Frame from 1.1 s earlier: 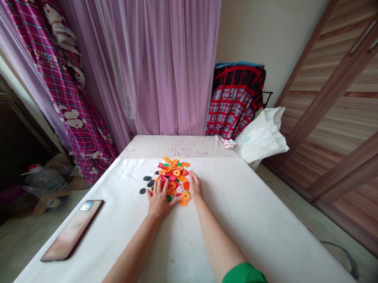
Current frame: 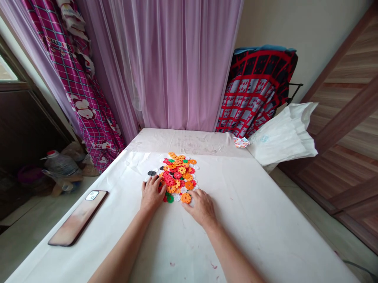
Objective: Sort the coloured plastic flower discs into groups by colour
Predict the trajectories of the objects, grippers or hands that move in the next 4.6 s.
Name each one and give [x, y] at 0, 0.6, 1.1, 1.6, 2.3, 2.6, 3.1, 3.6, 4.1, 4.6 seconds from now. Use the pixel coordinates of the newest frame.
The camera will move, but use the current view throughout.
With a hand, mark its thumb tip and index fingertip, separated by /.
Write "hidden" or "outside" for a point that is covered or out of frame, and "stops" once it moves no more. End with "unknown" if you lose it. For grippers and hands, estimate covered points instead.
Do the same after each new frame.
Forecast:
orange flower disc: [189, 186] [189, 186] [190, 186] [212, 180] [209, 182] stops
orange flower disc: [186, 198] [186, 198] [186, 198] [186, 198] [186, 198] [186, 198] [187, 199] [187, 199] [190, 201] [192, 203]
left hand: [164, 185]/[162, 178] [156, 175]/[155, 171] [157, 176]/[157, 172] [157, 176]/[157, 172] [157, 176]/[156, 172] [157, 176]/[157, 172] [157, 176]/[157, 172] [169, 185]/[165, 174] [174, 182]/[171, 171] [168, 172]/[162, 167]
right hand: [184, 202]/[187, 194] [209, 185]/[212, 179] [191, 191]/[187, 181] [212, 182]/[212, 180] [210, 185]/[209, 181] [210, 184]/[209, 181] [186, 203]/[188, 200] [188, 202]/[188, 197] [191, 205]/[190, 200] [195, 203]/[194, 203]

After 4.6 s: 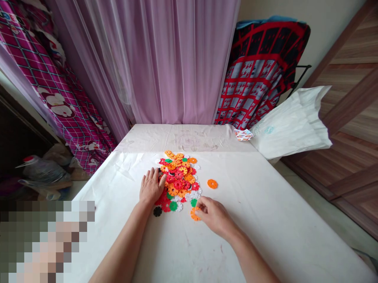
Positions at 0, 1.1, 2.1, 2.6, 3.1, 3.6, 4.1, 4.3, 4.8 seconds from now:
orange flower disc: [196, 213] [213, 183] [215, 180] stops
white flower disc: hidden hidden hidden [195, 195] [196, 194] [207, 191] [196, 200] [197, 197] [198, 197]
left hand: [165, 176]/[157, 169] [142, 177]/[144, 173] [150, 180]/[151, 175] stops
right hand: [199, 212]/[197, 211] [212, 187]/[210, 177] [215, 182]/[214, 178] [208, 184]/[207, 182] [196, 195]/[196, 191] [208, 192]/[207, 187] [196, 203]/[192, 197] [198, 201]/[198, 196] [197, 201]/[201, 195]

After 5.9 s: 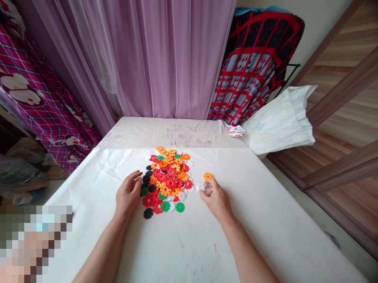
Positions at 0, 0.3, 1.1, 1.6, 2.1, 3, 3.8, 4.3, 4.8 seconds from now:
white flower disc: hidden hidden [194, 189] [210, 184] [202, 186] [202, 187] hidden hidden hidden
white flower disc: [182, 196] [182, 196] [182, 196] [182, 196] [182, 196] [182, 196] [202, 187] [201, 190] [201, 190]
right hand: [202, 190]/[205, 184] [201, 190]/[203, 184] [191, 190]/[191, 186] [207, 188]/[209, 181] [204, 189]/[205, 183] [182, 200]/[181, 195] [203, 188]/[202, 185] [194, 192]/[193, 192] [170, 207]/[167, 201]

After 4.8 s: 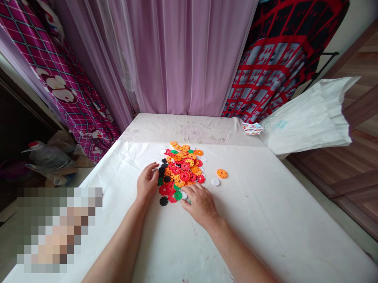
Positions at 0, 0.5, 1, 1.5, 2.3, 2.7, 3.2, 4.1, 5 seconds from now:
white flower disc: [184, 195] [220, 181] [215, 180] stops
red flower disc: hidden hidden hidden [187, 176] [213, 162] hidden hidden [213, 161] [213, 161]
orange flower disc: hidden hidden hidden hidden hidden [194, 161] [198, 158] [222, 173] [226, 174]
right hand: [184, 198]/[181, 192] [218, 183]/[221, 177] [217, 182]/[218, 177] [186, 180]/[184, 174] [213, 163]/[212, 163] [196, 164]/[190, 160] [198, 163]/[197, 157] [221, 178]/[215, 167] [197, 172]/[195, 169]

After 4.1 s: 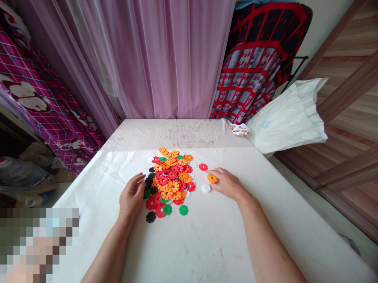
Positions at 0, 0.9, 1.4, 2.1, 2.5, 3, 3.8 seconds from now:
orange flower disc: [185, 178] [184, 176] [197, 172] [216, 178] stops
orange flower disc: hidden hidden [186, 178] [186, 178] [186, 178] [186, 178] [220, 172]
right hand: [212, 183]/[205, 172] [187, 180]/[185, 176] [198, 177]/[197, 171] [220, 182]/[217, 174] [217, 184]/[213, 174] [210, 180]/[205, 172] [219, 175]/[218, 170]

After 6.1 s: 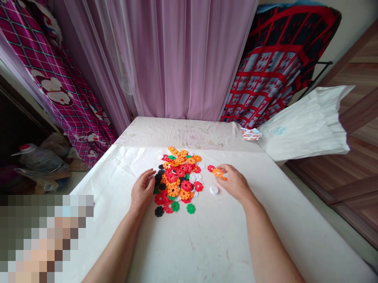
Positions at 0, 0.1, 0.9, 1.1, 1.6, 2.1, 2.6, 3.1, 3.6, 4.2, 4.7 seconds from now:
orange flower disc: [218, 172] [231, 175] [225, 181] stops
red flower disc: [198, 186] [198, 186] [198, 186] [198, 186] [198, 185] [198, 192] [199, 191] [209, 181] [212, 167] stops
right hand: [218, 178]/[216, 171] [230, 180]/[229, 172] [228, 181]/[224, 174] [216, 180]/[210, 176] [199, 190]/[197, 181] [203, 189]/[199, 185] [200, 196]/[198, 191] [209, 184]/[207, 176] [212, 170]/[209, 164] [211, 170]/[207, 166] [186, 188]/[187, 183]

